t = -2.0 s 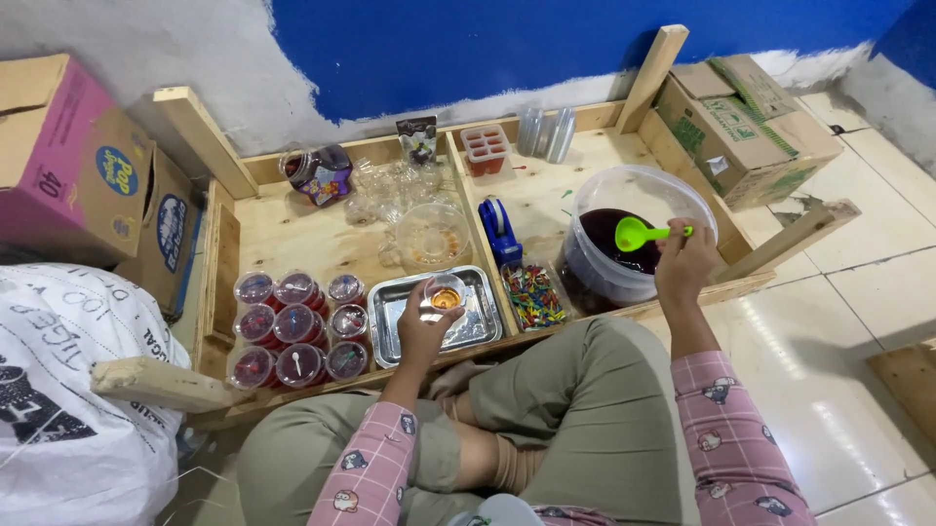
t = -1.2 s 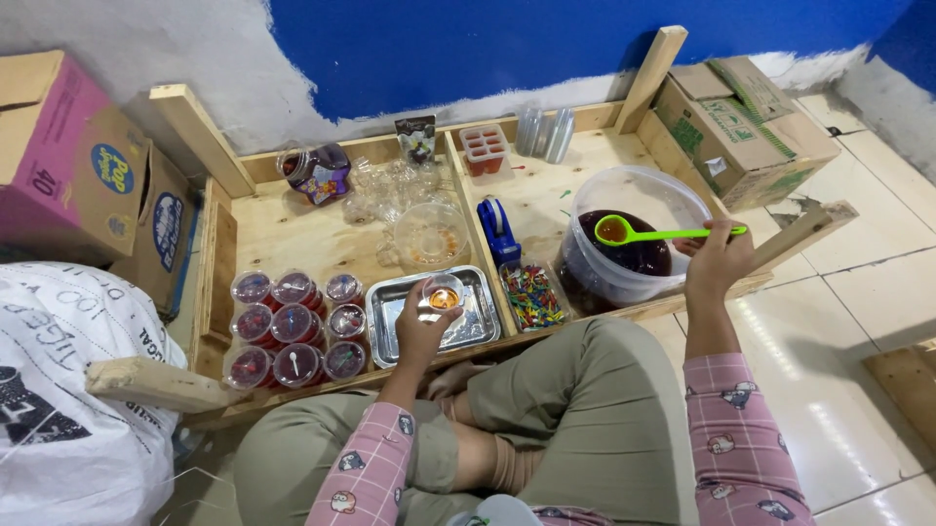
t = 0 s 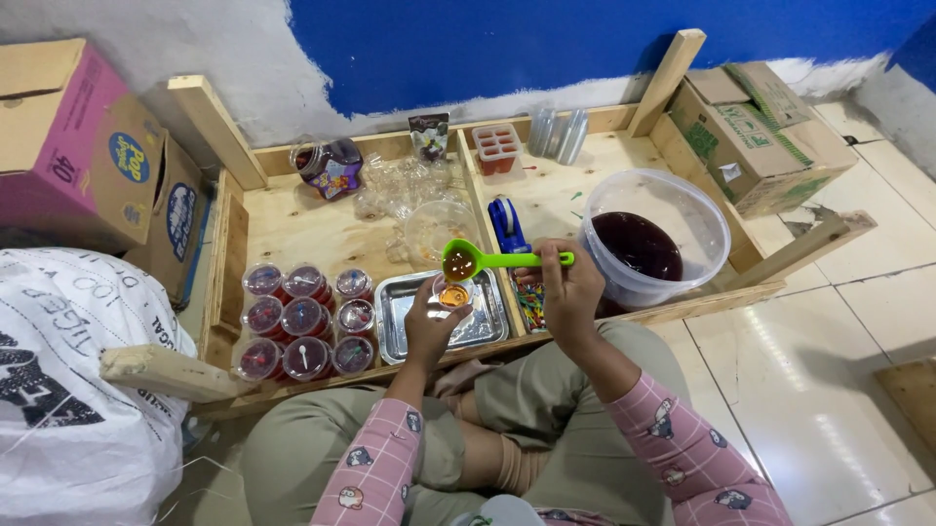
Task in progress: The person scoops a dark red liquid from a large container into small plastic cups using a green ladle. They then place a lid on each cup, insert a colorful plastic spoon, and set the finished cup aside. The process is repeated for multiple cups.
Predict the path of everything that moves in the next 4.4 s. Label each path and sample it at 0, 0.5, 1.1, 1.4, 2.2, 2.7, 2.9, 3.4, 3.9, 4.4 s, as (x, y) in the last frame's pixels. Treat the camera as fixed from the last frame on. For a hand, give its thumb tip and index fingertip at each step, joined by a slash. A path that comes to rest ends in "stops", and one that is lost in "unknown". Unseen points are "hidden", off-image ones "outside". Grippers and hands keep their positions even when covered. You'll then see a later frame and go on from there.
green plastic ladle: (497, 260) (480, 259) (533, 256) (667, 193) (655, 251) (666, 219) (615, 228) (511, 265) (489, 269) (474, 262)
right hand: (556, 244)/(540, 256) (510, 295)/(507, 288) (609, 260)/(592, 262) (691, 229)/(686, 223) (708, 235)/(700, 232) (741, 212)/(725, 205) (694, 213)/(679, 208) (576, 254)/(558, 249) (533, 274)/(521, 264) (511, 306)/(503, 292)

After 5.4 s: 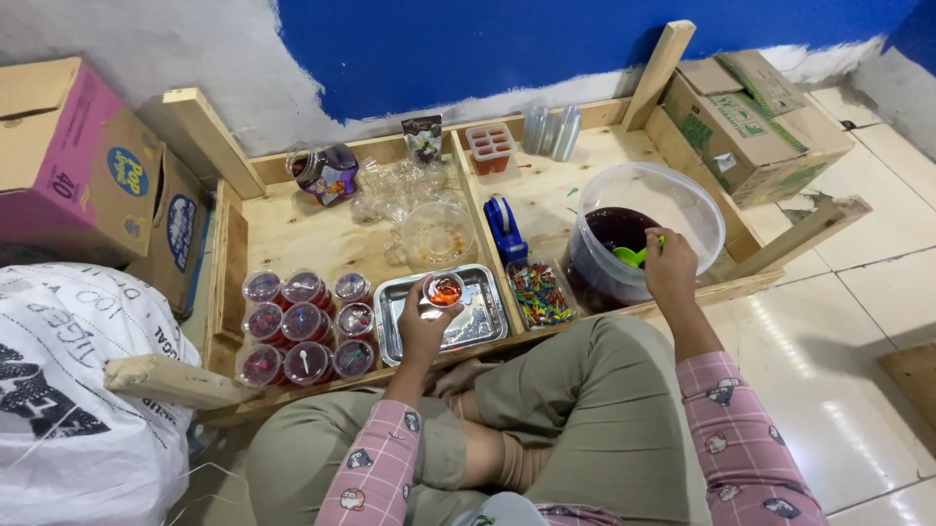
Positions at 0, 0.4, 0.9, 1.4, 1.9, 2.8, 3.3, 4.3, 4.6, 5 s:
green plastic ladle: (636, 256) (659, 235) (589, 231) (494, 262) (471, 268) (513, 254) (651, 221) (476, 296) (463, 318) (452, 338)
left hand: (463, 308)/(429, 278) (463, 306)/(429, 277) (463, 307)/(429, 277) (467, 308)/(431, 277) (468, 308)/(432, 277) (464, 311)/(430, 279) (466, 311)/(431, 279) (450, 308)/(411, 286) (445, 306)/(409, 287) (457, 305)/(418, 287)
right hand: (650, 235)/(651, 233) (722, 216)/(711, 216) (678, 207)/(659, 205) (561, 247)/(545, 246) (531, 267)/(516, 261) (593, 241)/(580, 237) (706, 231)/(693, 227) (515, 271)/(509, 267) (486, 300)/(492, 300) (469, 305)/(481, 306)

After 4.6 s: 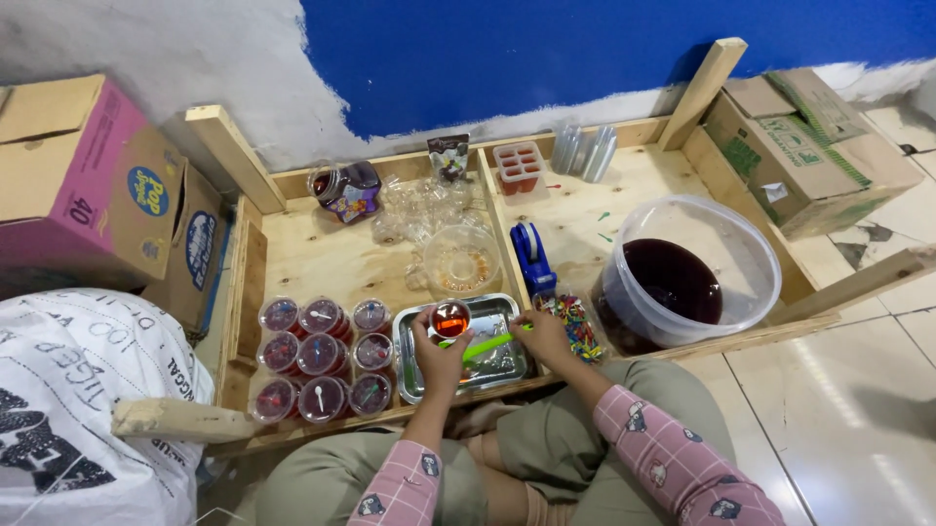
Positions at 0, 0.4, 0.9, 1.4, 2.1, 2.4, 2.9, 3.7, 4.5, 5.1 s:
green plastic ladle: (486, 346) (414, 369) stops
small clear plastic cup: (449, 320) (457, 321) (459, 315) (460, 314) (468, 319) (464, 325) (472, 328) (475, 322) (459, 344) (478, 355)
clear plastic cup lid: hidden hidden hidden hidden (471, 305) (465, 318) (471, 324) (475, 318) (458, 340) (478, 351)
left hand: (468, 332)/(431, 310) (480, 332)/(440, 310) (484, 327)/(447, 306) (484, 327)/(448, 304) (492, 335)/(440, 301) (483, 337)/(449, 295) (487, 340)/(470, 310) (472, 339)/(455, 302) (444, 318)/(455, 337) (474, 331)/(474, 348)
right hand: (510, 324)/(515, 323) (491, 329)/(504, 329) (479, 231)/(489, 234) (484, 231)/(490, 227) (482, 303)/(484, 298) (475, 336)/(478, 330) (466, 335)/(481, 306) (472, 322)/(492, 298) (448, 350)/(465, 333) (471, 318)/(466, 335)

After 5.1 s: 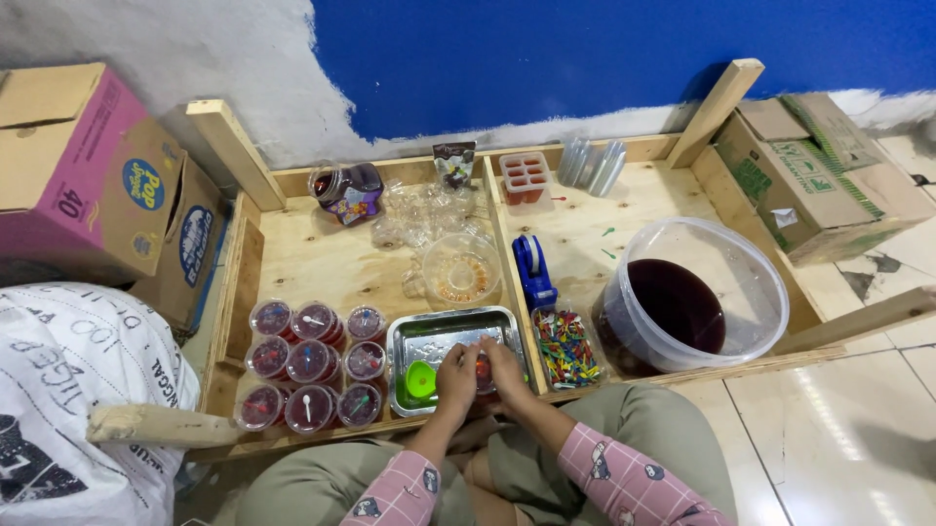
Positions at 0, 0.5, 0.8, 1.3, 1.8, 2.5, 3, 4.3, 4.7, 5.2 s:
small clear plastic cup: (481, 370) (478, 373) (475, 371) (466, 368) (467, 366) (469, 363) (457, 355) (479, 364) (481, 366) (483, 373)
clear plastic cup lid: (481, 365) (478, 368) (475, 366) (466, 363) (467, 362) (469, 359) (456, 350) (479, 361) (481, 363) (483, 370)
left hand: (478, 344)/(477, 362) (473, 345)/(472, 363) (470, 343)/(470, 363) (461, 339)/(460, 358) (461, 339)/(462, 356) (458, 332)/(463, 351) (430, 327)/(448, 334) (469, 335)/(471, 358) (470, 336)/(475, 353) (478, 342)/(483, 351)
right hand: (476, 332)/(469, 349) (480, 336)/(476, 355) (478, 336)/(475, 354) (463, 341)/(467, 365) (463, 338)/(464, 358) (470, 331)/(469, 351) (466, 335)/(458, 353) (469, 328)/(470, 345) (469, 337)/(479, 354) (485, 341)/(490, 368)

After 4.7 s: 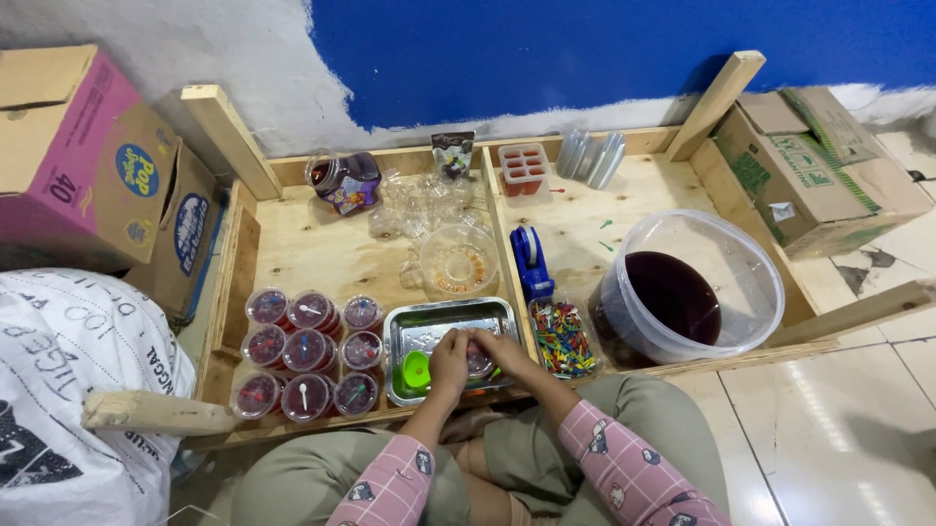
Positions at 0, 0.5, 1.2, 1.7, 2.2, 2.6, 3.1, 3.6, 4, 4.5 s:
small clear plastic cup: (477, 358) (480, 365) (476, 356) (474, 348) (470, 348) (469, 343) (471, 335) (478, 341) (474, 347) (487, 341)
clear plastic cup lid: (477, 355) (480, 363) (476, 353) (474, 344) (470, 343) (468, 338) (472, 331) (479, 336) (475, 343) (489, 338)
left hand: (466, 328)/(471, 345) (474, 334)/(479, 343) (466, 325)/(473, 340) (452, 315)/(467, 330) (452, 322)/(473, 345) (450, 318)/(465, 342) (451, 314)/(462, 333) (459, 327)/(460, 337) (453, 338)/(453, 335) (453, 328)/(445, 317)
right hand: (465, 329)/(475, 347) (481, 334)/(485, 361) (478, 323)/(480, 364) (494, 314)/(487, 350) (479, 316)/(475, 344) (476, 316)/(468, 338) (465, 345)/(466, 342) (473, 340)/(474, 335) (462, 354)/(469, 343) (506, 326)/(506, 316)

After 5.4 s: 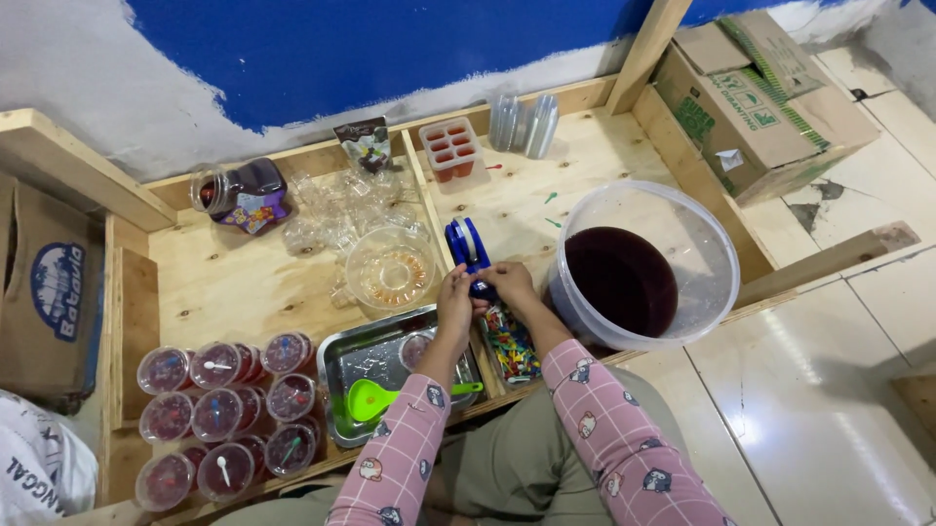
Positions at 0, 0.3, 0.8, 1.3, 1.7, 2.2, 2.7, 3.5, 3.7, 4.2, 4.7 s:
piece of clear tape: hidden (474, 273) (478, 281) (480, 285) (486, 291) hidden hidden hidden hidden hidden hidden
left hand: (464, 274)/(464, 267) (465, 273)/(465, 267) (469, 278)/(472, 268) (482, 288)/(482, 280) (488, 296)/(488, 286) (492, 310)/(492, 311) (504, 319)/(500, 299) (493, 303)/(488, 287) (493, 299)/(485, 283) (495, 295)/(483, 282) (494, 291)/(482, 285)
right hand: (475, 271)/(480, 272) (477, 264)/(480, 266) (482, 277)/(496, 283) (479, 281)/(492, 279) (499, 282)/(503, 285) (514, 290)/(516, 297) (512, 291)/(515, 294) (496, 295)/(502, 285) (496, 294)/(504, 283) (496, 284)/(502, 281) (493, 290)/(496, 282)

